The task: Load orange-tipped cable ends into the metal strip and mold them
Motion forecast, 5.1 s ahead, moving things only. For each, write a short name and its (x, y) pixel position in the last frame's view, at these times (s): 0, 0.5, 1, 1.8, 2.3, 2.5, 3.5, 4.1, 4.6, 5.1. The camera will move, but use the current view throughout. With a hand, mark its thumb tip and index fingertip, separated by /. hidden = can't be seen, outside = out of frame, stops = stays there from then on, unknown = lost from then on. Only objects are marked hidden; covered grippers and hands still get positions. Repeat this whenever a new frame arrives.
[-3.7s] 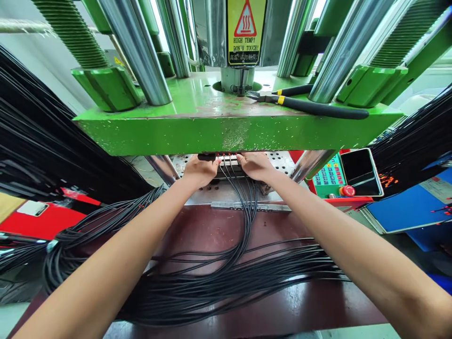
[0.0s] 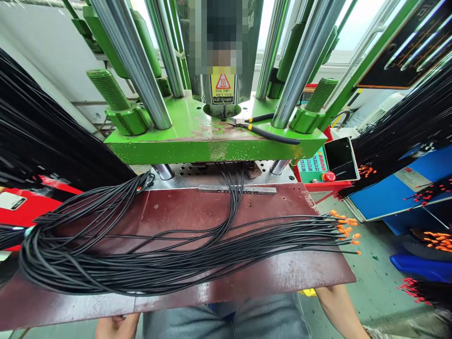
slotted metal strip: (237, 188) (237, 188) (237, 188) (237, 188) (237, 188) (237, 188) (237, 188) (237, 188) (237, 188) (282, 203)
small bunch of orange-tipped black cables: hidden hidden hidden hidden hidden hidden (314, 331) (267, 289) (250, 266) (254, 265)
large bundle of orange-tipped black cables: (198, 263) (198, 263) (203, 255) (197, 257) (197, 257) (197, 257) (208, 264) stops
right hand: (308, 272)/(307, 266) (286, 281)/(278, 238) (273, 247)/(287, 232) (232, 230)/(229, 233) (231, 233)/(233, 236) (233, 240)/(235, 239) (310, 257)/(301, 255) (285, 228)/(279, 201) (262, 194)/(260, 183) (293, 219)/(302, 224)

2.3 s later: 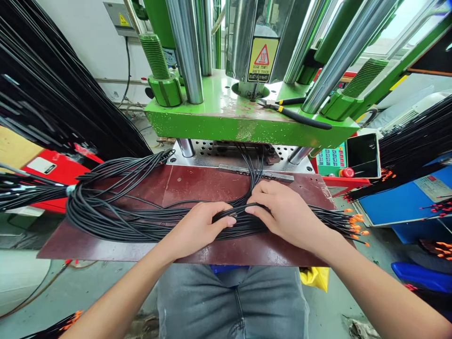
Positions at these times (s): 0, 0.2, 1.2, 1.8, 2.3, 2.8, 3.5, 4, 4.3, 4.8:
slotted metal strip: (260, 173) (260, 173) (260, 173) (260, 173) (260, 173) (304, 184) (310, 198) (313, 203) (304, 203) (310, 204)
small bunch of orange-tipped black cables: hidden hidden (322, 294) (281, 257) (267, 236) (270, 236) (276, 243) (277, 243) (277, 244) (273, 240)
large bundle of orange-tipped black cables: (218, 223) (218, 223) (232, 226) stops
left hand: (236, 218)/(238, 221) (235, 217)/(236, 221) outside/(297, 313) (296, 263)/(289, 285) (284, 212)/(280, 219) (300, 226)/(282, 224) (306, 239)/(293, 235) (301, 235)/(296, 238) (298, 237)/(296, 246) (291, 221)/(290, 225)
right hand: (250, 208)/(250, 211) (250, 214)/(251, 215) (323, 237)/(314, 235) (303, 208)/(298, 184) (279, 179)/(277, 169) (310, 203)/(316, 209) (316, 216)/(297, 224) (316, 219)/(303, 230) (309, 222)/(296, 230) (310, 218)/(300, 229)

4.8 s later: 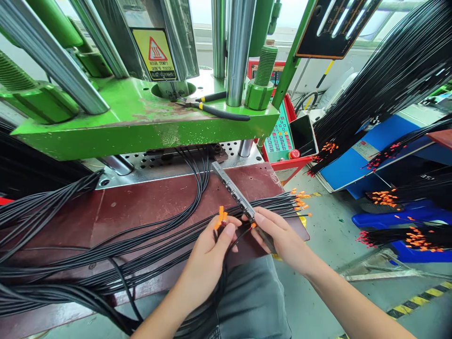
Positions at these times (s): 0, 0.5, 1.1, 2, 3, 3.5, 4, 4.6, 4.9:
slotted metal strip: (243, 203) (244, 204) (240, 208) (243, 208) (245, 205) (240, 210) (235, 212) (237, 220) (238, 220)
small bunch of orange-tipped black cables: (222, 247) (222, 250) (225, 250) (220, 255) (206, 248) (217, 251) (218, 254) (226, 251) (225, 252)
left hand: (235, 223)/(241, 224) (237, 226)/(235, 224) (249, 228)/(243, 236) (234, 220)/(229, 222) (198, 205)/(209, 212) (225, 217)/(223, 218) (227, 213)/(224, 224) (225, 225)/(226, 221) (222, 226)/(219, 220)
right hand: (253, 214)/(249, 226) (255, 214)/(246, 224) (254, 220)/(245, 233) (256, 218)/(250, 231) (257, 214)/(253, 228) (254, 221)/(251, 236) (251, 228)/(244, 239) (249, 227)/(245, 236) (250, 228)/(247, 237)

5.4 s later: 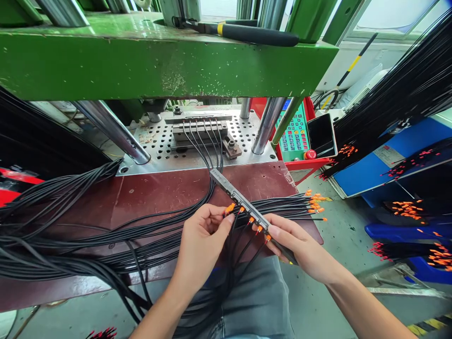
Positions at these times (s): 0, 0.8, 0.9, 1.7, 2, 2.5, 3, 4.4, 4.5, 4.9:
slotted metal strip: (249, 210) (248, 213) (247, 213) (247, 209) (253, 205) (243, 215) (242, 215) (213, 197) stops
small bunch of orange-tipped black cables: (232, 252) (233, 253) (233, 253) (233, 246) (238, 244) (233, 253) (234, 254) (223, 228) stops
left hand: (236, 215)/(228, 215) (237, 211)/(233, 223) (237, 212)/(232, 223) (222, 198)/(228, 206) (222, 224)/(229, 215) (223, 207)/(222, 214) (222, 208)/(221, 216) (211, 153)/(216, 156) (211, 152)/(217, 155) (210, 144)/(217, 148)
right hand: (266, 225)/(257, 234) (267, 229)/(256, 236) (267, 229)/(256, 236) (267, 220)/(258, 231) (268, 214)/(257, 223) (266, 227)/(255, 237) (263, 229)/(255, 238) unknown

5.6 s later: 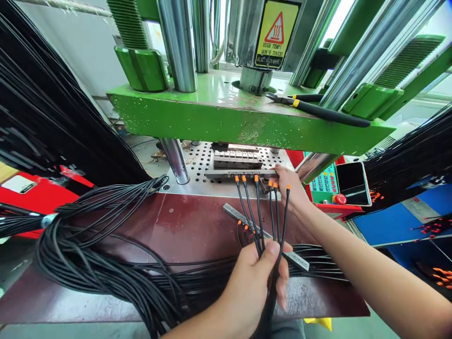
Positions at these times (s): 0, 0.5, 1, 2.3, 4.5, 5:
slotted metal strip: (266, 236) (266, 236) (266, 236) (266, 236) (235, 150) (234, 150)
slotted metal strip: (242, 174) (253, 197) (257, 201) (247, 199) (249, 195) (249, 195)
small bunch of orange-tipped black cables: (268, 259) (271, 277) (277, 295) (147, 196) hidden hidden
small bunch of orange-tipped black cables: (251, 247) (251, 247) (251, 247) (251, 247) (254, 193) (253, 194)
left hand: (285, 241)/(290, 251) (291, 268)/(296, 274) (295, 291)/(304, 303) (121, 148)/(128, 160) (216, 146)/(215, 144) (241, 165)/(249, 167)
right hand: (275, 159)/(270, 172) (277, 206)/(277, 202) (262, 211)/(252, 209) (276, 193)/(270, 192) unknown

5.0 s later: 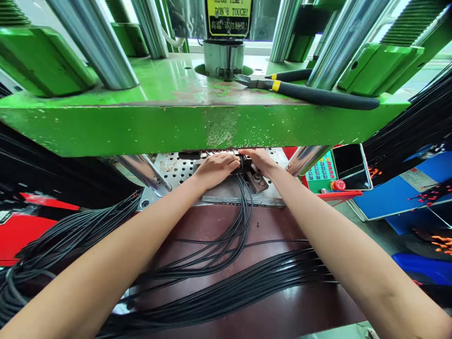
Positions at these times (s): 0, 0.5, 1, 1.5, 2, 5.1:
left hand: (229, 165)/(238, 165) (224, 163)/(234, 161) (213, 166)/(224, 162) (203, 165)/(210, 161) (211, 155)/(209, 155) unknown
right hand: (239, 151)/(240, 156) (233, 152)/(236, 155) (236, 159)/(226, 157) (227, 159)/(212, 157) (228, 154)/(229, 155) (341, 303)/(334, 294)

